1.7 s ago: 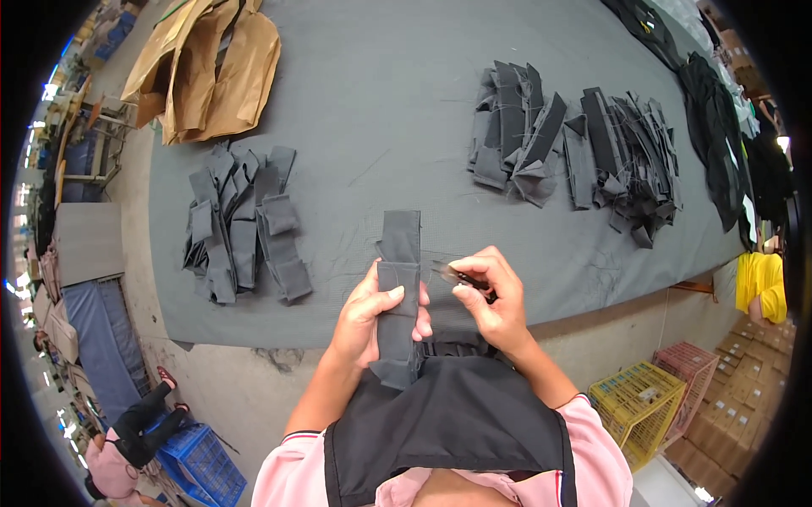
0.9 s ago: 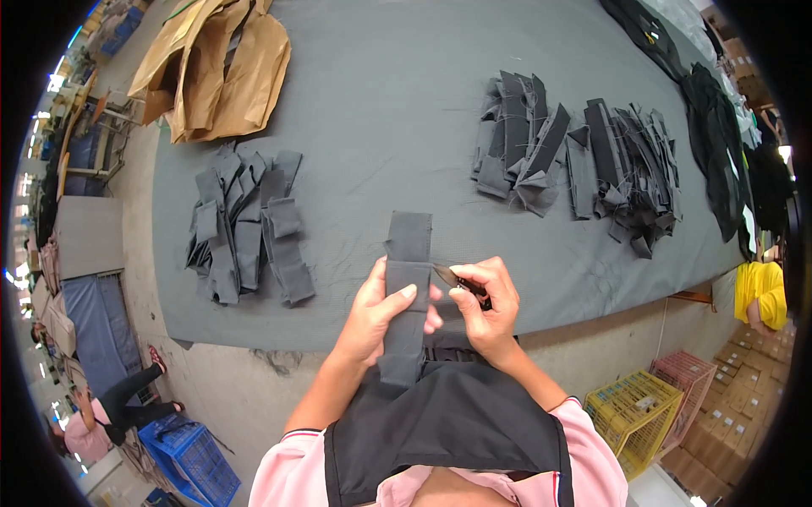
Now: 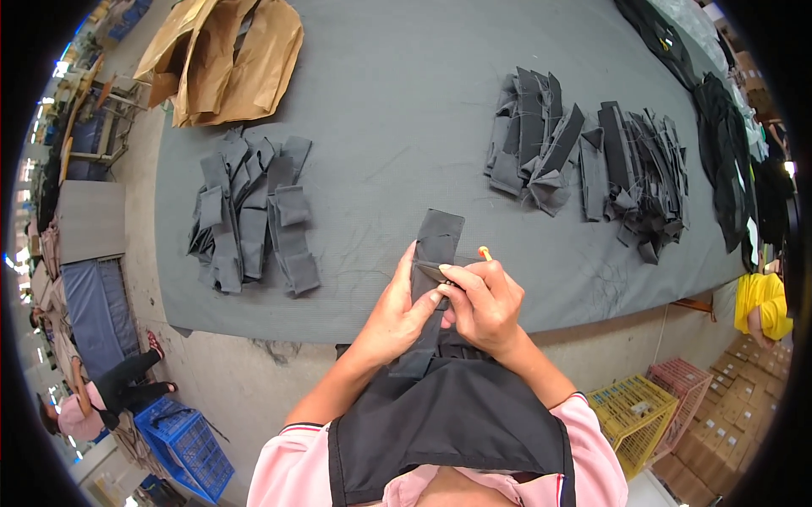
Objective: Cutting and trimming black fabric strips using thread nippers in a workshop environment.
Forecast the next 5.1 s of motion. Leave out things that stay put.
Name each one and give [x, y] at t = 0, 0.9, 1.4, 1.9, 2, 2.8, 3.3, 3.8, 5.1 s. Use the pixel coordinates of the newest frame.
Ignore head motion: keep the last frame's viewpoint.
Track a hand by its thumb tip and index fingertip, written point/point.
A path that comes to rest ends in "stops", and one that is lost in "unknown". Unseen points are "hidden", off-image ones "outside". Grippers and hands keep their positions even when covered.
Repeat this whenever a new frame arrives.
dark gray fabric strip: [426, 284] [430, 279] [436, 276] [437, 273] [441, 274] [405, 260] [396, 255] [397, 255] [420, 263]
black thread nippers: [440, 275] [462, 294] [458, 304] [447, 296] [450, 298] [441, 286] [433, 283] [459, 280] [463, 253]
left hand: [442, 289]/[428, 243] [440, 290]/[435, 270] [434, 291]/[434, 269] [435, 295]/[431, 266] [436, 295]/[431, 266] [409, 271]/[412, 243] [405, 272]/[403, 245] [403, 267]/[400, 242] [416, 277]/[427, 259]
right hand: [445, 289]/[449, 268] [458, 285]/[445, 276] [456, 309]/[464, 291] [452, 300]/[454, 287] [452, 300]/[456, 288] [442, 297]/[452, 280] [434, 293]/[444, 269] [444, 284]/[457, 266] [464, 263]/[473, 248]

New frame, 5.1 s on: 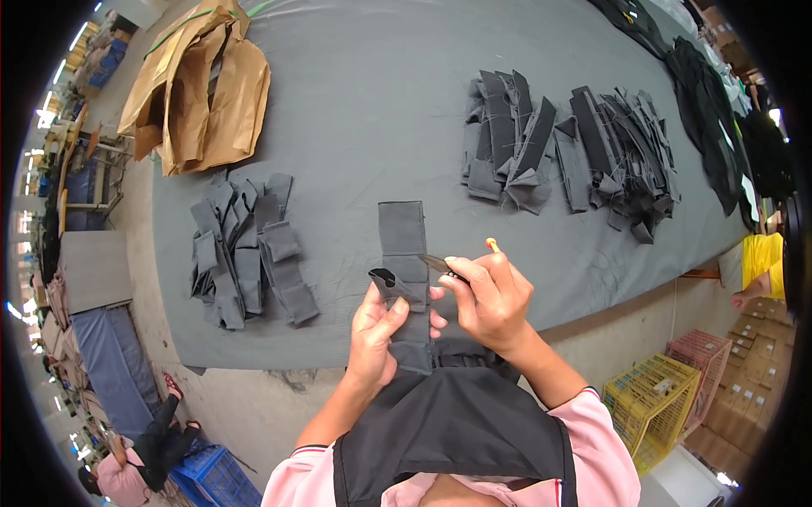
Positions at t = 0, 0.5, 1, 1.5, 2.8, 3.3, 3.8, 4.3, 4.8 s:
dark gray fabric strip: [406, 283] [410, 286] [415, 285] [458, 281] [461, 260] [447, 258] [458, 271] [464, 255] [456, 264]
black thread nippers: [447, 267] [465, 277] [488, 280] [483, 287] [486, 288] [488, 290] [489, 263] [518, 301] [512, 264]
left hand: [403, 297]/[414, 278] [410, 299]/[418, 281] [418, 295]/[424, 277] [455, 303]/[464, 280] [458, 278]/[466, 257] [446, 263]/[454, 257] [464, 274]/[471, 262] [461, 263]/[465, 252] [456, 268]/[465, 260]
right hand: [450, 276]/[455, 261] [456, 282]/[466, 264] [475, 283]/[488, 267] [486, 291]/[492, 284] [467, 298]/[472, 272] [476, 291]/[476, 272] [479, 269]/[482, 261] [492, 295]/[507, 273] [501, 268]/[517, 248]

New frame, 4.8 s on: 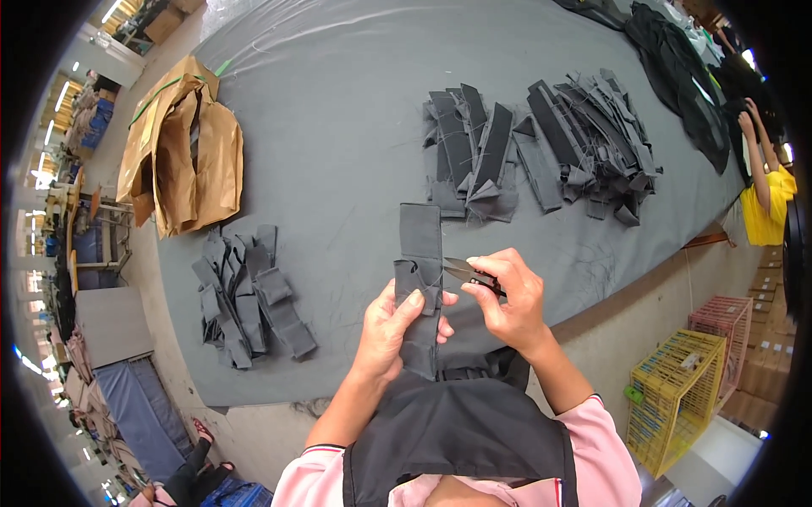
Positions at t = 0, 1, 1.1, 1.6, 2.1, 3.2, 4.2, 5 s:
dark gray fabric strip: [420, 285] [422, 289] [425, 291] [431, 291] [412, 289] [441, 321] [440, 319] [432, 331]
black thread nippers: [475, 276] [453, 285] [444, 282] [438, 282] [467, 268] [502, 268] [490, 275] [502, 277]
left hand: [418, 289]/[431, 279] [427, 307]/[417, 274] [428, 309]/[415, 273] [435, 313]/[420, 279] [416, 294]/[421, 283] [427, 335]/[437, 328] [433, 333]/[435, 338] [411, 314]/[443, 304]
right hand: [467, 282]/[476, 260] [455, 292]/[458, 270] [451, 290]/[452, 268] [455, 294]/[446, 270] [463, 277]/[464, 262] [483, 269]/[485, 273] [473, 276]/[483, 285] [483, 275]/[487, 293]

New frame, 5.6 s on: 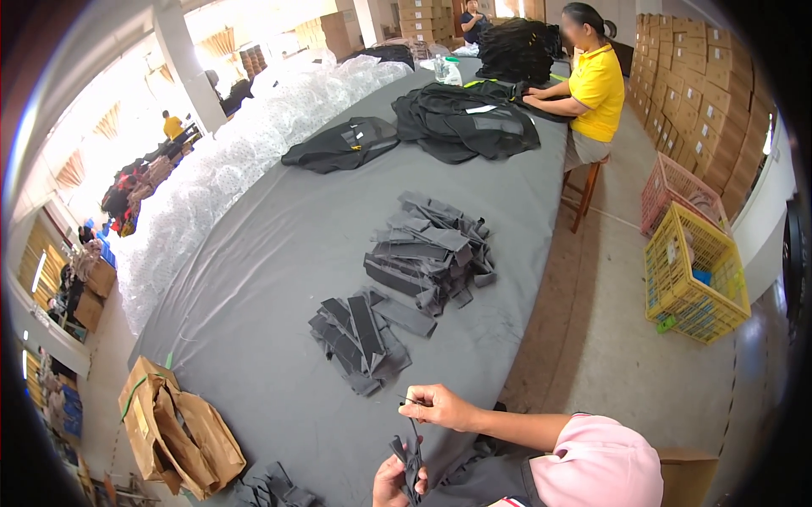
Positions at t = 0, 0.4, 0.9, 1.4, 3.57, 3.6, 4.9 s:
black thread nippers: [415, 402] [419, 401] [422, 402] [420, 406] [418, 404] [418, 404] [389, 411]
right hand: [402, 409]/[413, 415] [404, 411]/[417, 417] [408, 410]/[423, 416] [403, 410]/[422, 415] [403, 413]/[406, 422] [404, 414]/[407, 424] [374, 421]/[388, 420]

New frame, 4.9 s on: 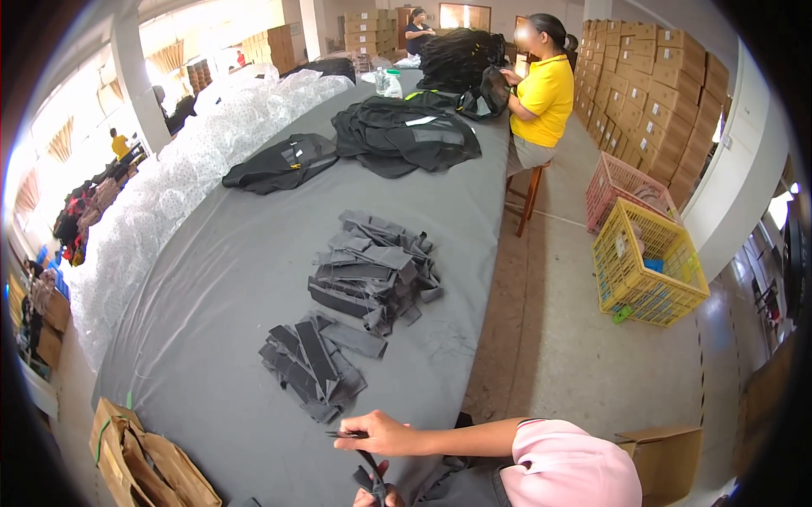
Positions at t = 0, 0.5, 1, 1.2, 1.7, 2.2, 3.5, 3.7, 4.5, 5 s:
dark gray fabric strip: [376, 479] [352, 479] [357, 488] [320, 476] [335, 474] [339, 459] [329, 458] [332, 459] [320, 468] [313, 474]
black thread nippers: [350, 435] [352, 434] [342, 450] [347, 432] [342, 480] [365, 462] [390, 449] [352, 466] [353, 444] [342, 465]
left hand: [370, 485]/[377, 466] [348, 491]/[361, 456] [351, 499]/[366, 464] [319, 484]/[323, 467] [338, 481]/[319, 474] [341, 463]/[329, 457] [340, 463]/[322, 461] [348, 468]/[320, 462] [323, 471]/[319, 465] [310, 478]/[314, 469]
right hand: [337, 447]/[351, 443] [352, 444]/[345, 431] [343, 455]/[335, 447] [356, 440]/[347, 432] [348, 474]/[334, 473] [364, 468]/[359, 465] [380, 456]/[376, 453] [358, 476]/[343, 464] [354, 454]/[348, 447] [348, 466]/[338, 460]

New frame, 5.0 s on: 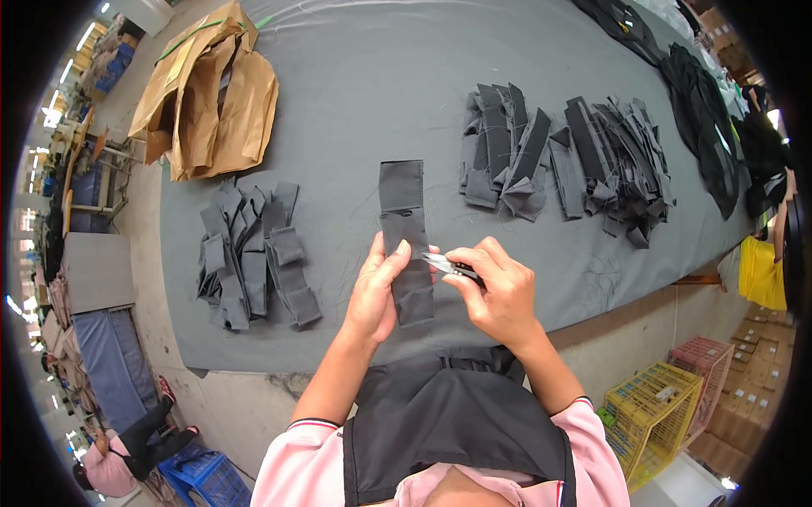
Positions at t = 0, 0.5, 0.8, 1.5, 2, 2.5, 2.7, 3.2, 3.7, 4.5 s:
dark gray fabric strip: [406, 238] [384, 240] [380, 231] [389, 237] [399, 233] [412, 237] [412, 240] [417, 227] [397, 215] [394, 227]
black thread nippers: [452, 266] [473, 303] [459, 312] [446, 312] [435, 317] [436, 318] [435, 320] [448, 275] [423, 303] [438, 280]
left hand: [401, 239]/[409, 234] [367, 218]/[391, 223] [365, 212]/[383, 217] [378, 215]/[391, 221] [392, 214]/[401, 221] [405, 219]/[415, 224] [406, 218]/[416, 225] [410, 221]/[415, 208] [394, 196]/[401, 193] [378, 207]/[406, 215]
right hand: [453, 273]/[457, 258] [460, 310]/[468, 291] [457, 318]/[462, 302] [450, 321]/[452, 304] [443, 322]/[445, 307] [440, 323]/[441, 306] [449, 326]/[446, 311] [436, 284]/[443, 276] [423, 321]/[423, 314] [420, 292]/[426, 283]

